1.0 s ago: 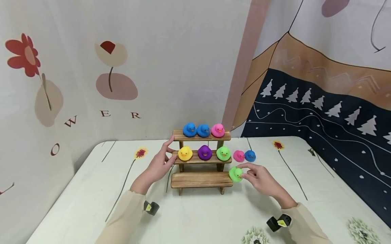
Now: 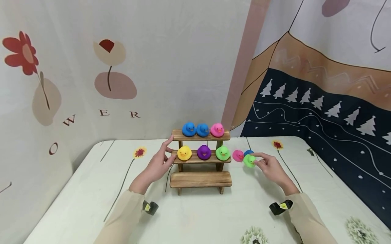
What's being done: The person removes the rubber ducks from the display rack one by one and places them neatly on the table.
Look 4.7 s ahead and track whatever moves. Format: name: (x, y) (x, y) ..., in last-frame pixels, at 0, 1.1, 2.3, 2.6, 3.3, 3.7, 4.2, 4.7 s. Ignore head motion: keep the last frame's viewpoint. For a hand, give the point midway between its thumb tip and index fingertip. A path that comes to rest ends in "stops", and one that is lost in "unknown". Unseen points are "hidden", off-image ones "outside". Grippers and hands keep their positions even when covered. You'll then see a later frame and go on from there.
green rubber duck: (250, 161) (261, 156) stops
right hand: (248, 159) (260, 153) (260, 152) (262, 152) (251, 148) (245, 148) (232, 149) (225, 149)

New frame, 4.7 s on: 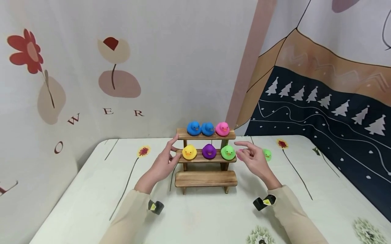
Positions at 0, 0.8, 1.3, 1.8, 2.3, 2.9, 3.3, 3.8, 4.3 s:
green rubber duck: (228, 152) (228, 153) (227, 153) (228, 153) (232, 155) (236, 155) (237, 154) (240, 154) (243, 156)
right hand: (231, 148) (225, 149) (224, 149) (225, 150) (229, 151) (234, 152) (236, 151) (238, 152) (241, 152)

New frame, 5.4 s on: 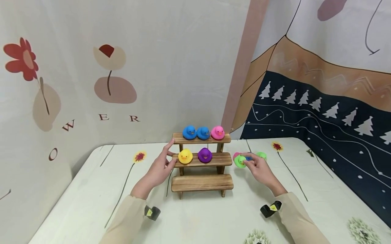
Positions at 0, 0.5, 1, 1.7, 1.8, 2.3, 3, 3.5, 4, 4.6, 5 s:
right hand: (237, 159) (235, 162) (237, 164) (237, 164) (238, 163) (236, 160) (229, 159) (226, 158) (221, 157) (219, 157) (217, 155)

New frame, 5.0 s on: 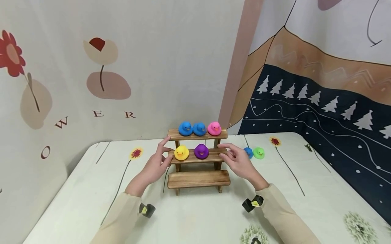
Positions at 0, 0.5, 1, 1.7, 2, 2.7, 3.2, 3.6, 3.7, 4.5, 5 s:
purple rubber duck: (201, 152) (201, 152) (201, 152) (201, 152) (201, 152) (202, 152) (205, 154) (208, 154) (209, 154) (216, 155) (220, 155)
right hand: (214, 152) (211, 151) (207, 147) (198, 150) (198, 149) (197, 150) (200, 152) (204, 152) (205, 152) (211, 153) (216, 153)

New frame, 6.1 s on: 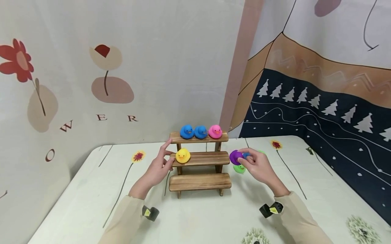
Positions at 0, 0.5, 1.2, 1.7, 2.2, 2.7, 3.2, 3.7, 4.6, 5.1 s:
purple rubber duck: (236, 157) (243, 156) (252, 159) (252, 163) (252, 165) stops
right hand: (232, 157) (241, 154) (249, 157) (250, 162) (248, 164) (249, 165) (241, 158) (224, 156) (209, 156) (201, 157)

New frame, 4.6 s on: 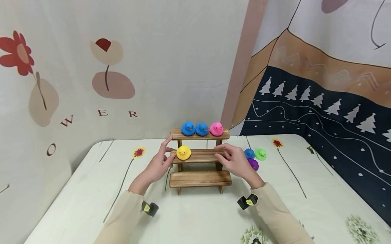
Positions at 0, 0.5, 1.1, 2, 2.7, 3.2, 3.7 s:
right hand: (210, 153) (202, 155) (192, 153) (183, 151) (177, 151) stops

